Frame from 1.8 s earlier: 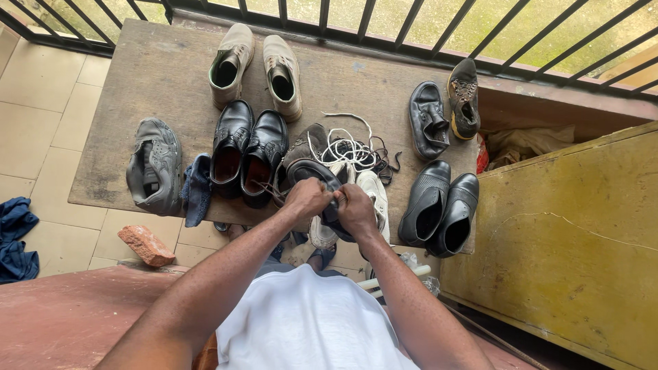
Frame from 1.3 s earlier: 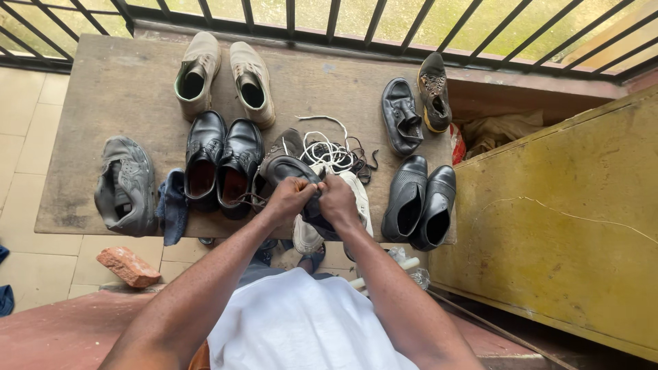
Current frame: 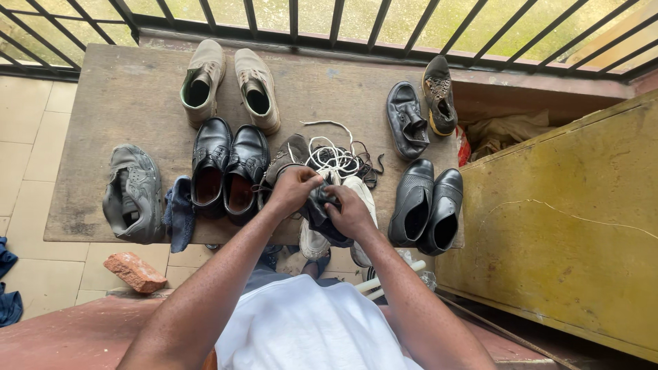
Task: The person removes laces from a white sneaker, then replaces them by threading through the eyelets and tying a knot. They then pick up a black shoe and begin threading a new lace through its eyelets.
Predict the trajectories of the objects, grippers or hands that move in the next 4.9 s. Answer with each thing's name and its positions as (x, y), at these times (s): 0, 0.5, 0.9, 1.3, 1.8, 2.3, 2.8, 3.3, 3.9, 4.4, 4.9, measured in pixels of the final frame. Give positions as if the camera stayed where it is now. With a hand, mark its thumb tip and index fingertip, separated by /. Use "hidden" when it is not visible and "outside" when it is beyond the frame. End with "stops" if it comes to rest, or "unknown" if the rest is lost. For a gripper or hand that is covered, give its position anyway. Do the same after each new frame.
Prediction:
black leather shoe: (321, 208) (319, 213) (321, 210) (318, 201) (316, 189) (330, 196) (320, 204) (319, 202) (313, 195) stops
thin dark brown shoelace: (319, 185) (337, 178) (348, 159) (347, 194) (325, 191) (330, 198) (352, 208) (395, 193) (369, 205) stops
left hand: (322, 176)/(320, 182) (357, 153)/(364, 140) (337, 140)/(336, 132) (324, 216)/(317, 218) (320, 210)/(313, 207) (324, 205)/(315, 199) (305, 194)/(301, 190) (317, 214)/(305, 197) (303, 219)/(302, 207) (303, 209)/(302, 209) (307, 208)/(305, 209)
right hand: (325, 204)/(326, 190) (327, 192)/(322, 191) (346, 169)/(341, 173) (382, 173)/(404, 174) (329, 190)/(331, 188) (330, 192)/(334, 198) (354, 193)/(358, 199) (464, 140)/(453, 149) (311, 214)/(314, 204) (318, 204)/(316, 197) (313, 216)/(314, 210)

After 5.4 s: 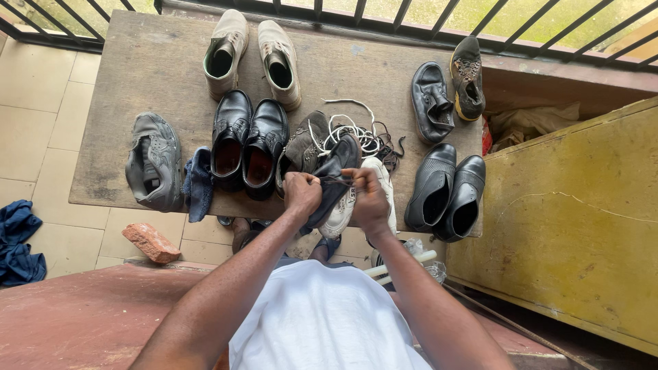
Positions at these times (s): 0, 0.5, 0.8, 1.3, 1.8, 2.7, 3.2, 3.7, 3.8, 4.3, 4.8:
black leather shoe: (329, 182) (328, 178) (327, 177) (325, 176) (323, 181) (303, 153) (209, 121) (186, 102) (191, 107) (180, 98) (180, 98)
thin dark brown shoelace: (341, 178) (467, 181) (393, 188) (330, 182) (405, 139) hidden hidden hidden hidden hidden (319, 151)
left hand: (319, 181)/(317, 186) (317, 180)/(312, 184) (318, 181)/(313, 183) (314, 180)/(310, 181) (323, 194)/(311, 187) (294, 154)/(286, 156) (194, 117)/(189, 125) (172, 89)/(168, 97) (177, 94)/(173, 101) (202, 97)/(204, 101) (306, 138)/(309, 141)
right hand: (361, 177)/(355, 178) outside (477, 163)/(466, 155) (328, 184)/(333, 186) (435, 112)/(434, 114) (314, 171)/(319, 160) (205, 154)/(225, 117) (182, 115)/(196, 105) (184, 119)/(199, 107) (206, 124)/(201, 120) (336, 170)/(332, 164)

